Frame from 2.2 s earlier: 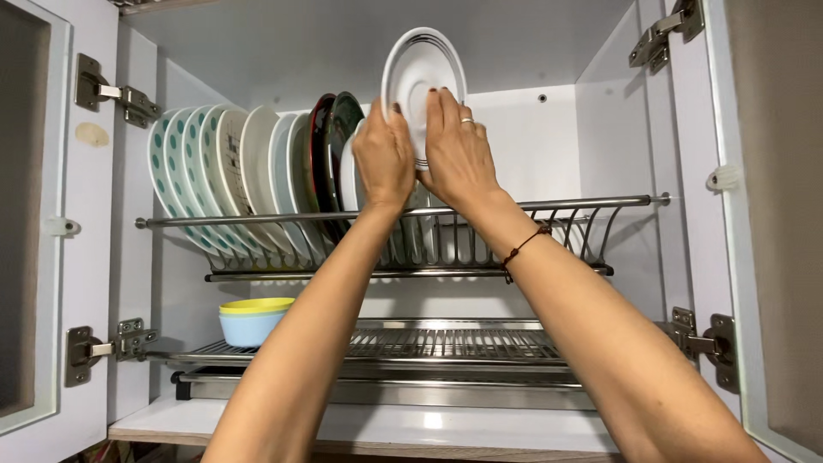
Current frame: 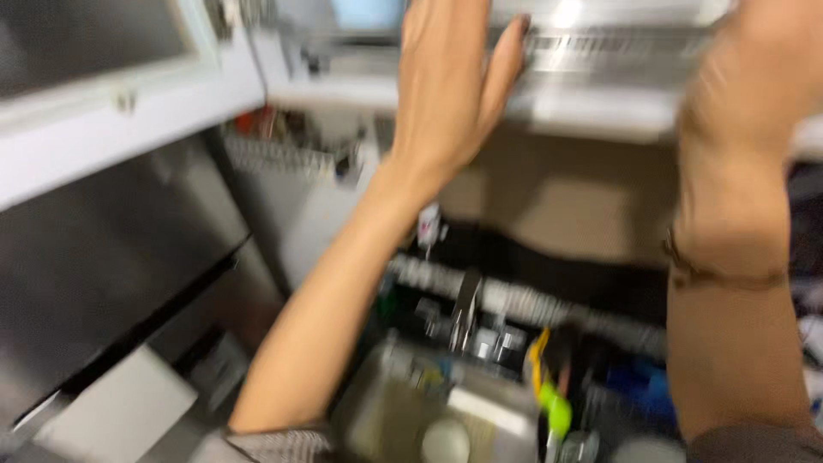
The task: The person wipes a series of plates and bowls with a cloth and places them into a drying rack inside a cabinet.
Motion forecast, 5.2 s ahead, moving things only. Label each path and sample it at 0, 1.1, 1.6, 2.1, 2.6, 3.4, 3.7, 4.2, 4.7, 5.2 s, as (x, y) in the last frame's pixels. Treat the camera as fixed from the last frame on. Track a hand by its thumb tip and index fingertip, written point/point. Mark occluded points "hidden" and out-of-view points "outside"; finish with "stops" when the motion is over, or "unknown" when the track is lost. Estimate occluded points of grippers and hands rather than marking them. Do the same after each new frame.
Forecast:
checkered dish cloth: hidden outside outside outside outside (691, 422) (679, 412) (696, 439) outside outside
large white bowl: hidden outside outside outside outside (615, 437) (610, 423) (609, 438) outside outside
right hand: (785, 43)/outside outside outside outside outside/(780, 454) (693, 399)/(676, 412) (684, 391)/(669, 405) (703, 422)/(681, 421) outside/(743, 452) outside

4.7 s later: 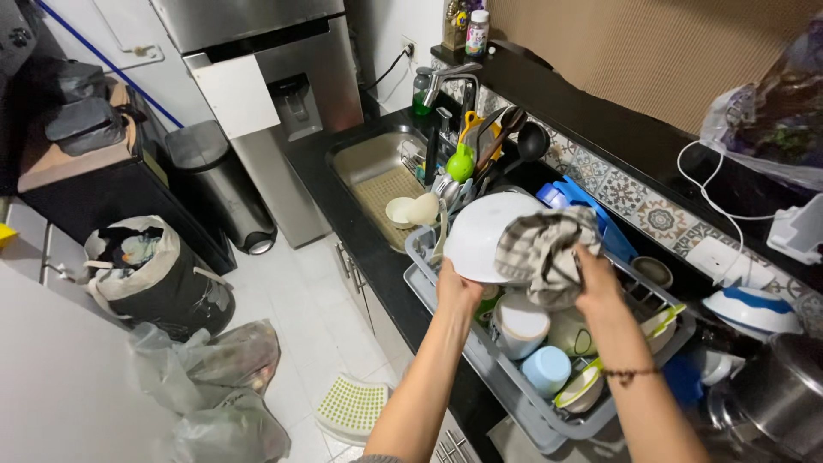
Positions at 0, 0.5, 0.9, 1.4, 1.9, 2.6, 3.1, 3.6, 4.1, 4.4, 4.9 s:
checkered dish cloth: (549, 253) (525, 212) (333, 290) (354, 285) (330, 293) (350, 301) (270, 236) (270, 290) (322, 238) (381, 260) (377, 254)
large white bowl: (496, 237) (422, 248) (343, 284) (282, 306) (281, 298) (281, 279) (280, 276) (283, 279) (263, 283) (247, 288) (234, 235)
left hand: (443, 249)/(455, 249) (349, 244)/(383, 241) (290, 280)/(326, 290) (203, 313)/(248, 316) (307, 320)/(302, 333) (223, 302)/(215, 279) (220, 303)/(248, 286) (220, 309)/(252, 289) (195, 307)/(236, 297) (179, 319)/(223, 303) (149, 276)/(201, 244)
right hand: (554, 228)/(562, 240) (508, 220)/(546, 181) (311, 317)/(309, 283) (338, 245)/(329, 256) (341, 269)/(337, 265) (334, 291)/(344, 287) (271, 271)/(269, 212) (285, 318)/(258, 312) (341, 244)/(325, 223) (369, 286)/(369, 253) (281, 275)/(281, 210)

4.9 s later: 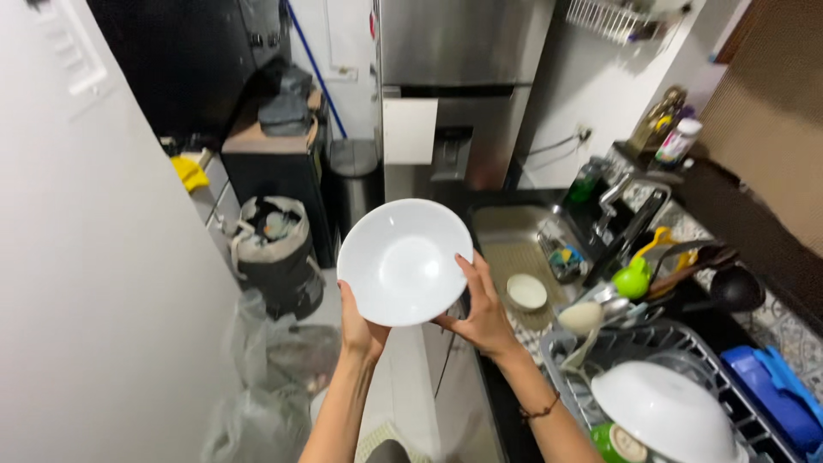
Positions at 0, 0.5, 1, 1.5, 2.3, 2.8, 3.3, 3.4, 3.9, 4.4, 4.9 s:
large white bowl: (405, 262) (432, 151) outside outside outside outside outside outside outside outside hidden
left hand: (330, 273)/(373, 258) (349, 185)/(379, 155) (403, 20)/(430, 7) outside outside outside outside outside outside outside (519, 174)/(526, 172)
right hand: (432, 318)/(458, 257) (452, 209)/(497, 159) (475, 35)/outside outside outside outside outside outside outside outside (618, 81)/(649, 71)

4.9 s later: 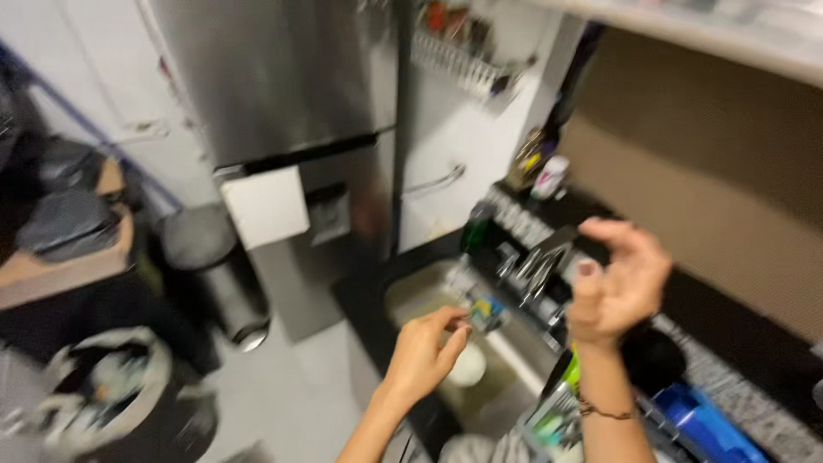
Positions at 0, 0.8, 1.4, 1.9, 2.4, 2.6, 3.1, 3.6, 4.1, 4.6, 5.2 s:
checkered dish cloth: (476, 450) (465, 458) outside outside outside outside outside outside outside outside outside
large white bowl: hidden outside outside (610, 438) outside outside outside outside outside outside outside
left hand: (465, 329)/(466, 314) outside outside (572, 431)/(548, 433) outside/(573, 462) outside outside outside outside outside outside
right hand: (586, 261)/(609, 236) (465, 445)/(470, 429) outside outside outside outside outside outside outside outside outside

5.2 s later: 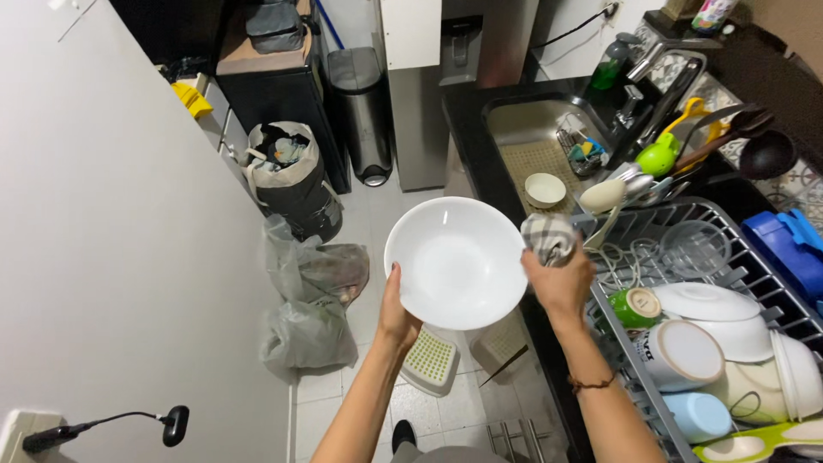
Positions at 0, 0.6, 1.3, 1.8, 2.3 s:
checkered dish cloth: (550, 239) (457, 238) (520, 201) (518, 224) (493, 198)
large white bowl: (457, 262) (461, 261) (401, 242) (403, 220) (421, 153)
left hand: (393, 259)/(427, 253) (406, 262)/(424, 255) (354, 238)/(382, 240) (356, 223)/(383, 222) (355, 175)/(383, 159)
right hand: (527, 253)/(555, 240) (417, 277)/(431, 234) (488, 229)/(497, 211) (485, 235)/(487, 207) (455, 205)/(477, 181)

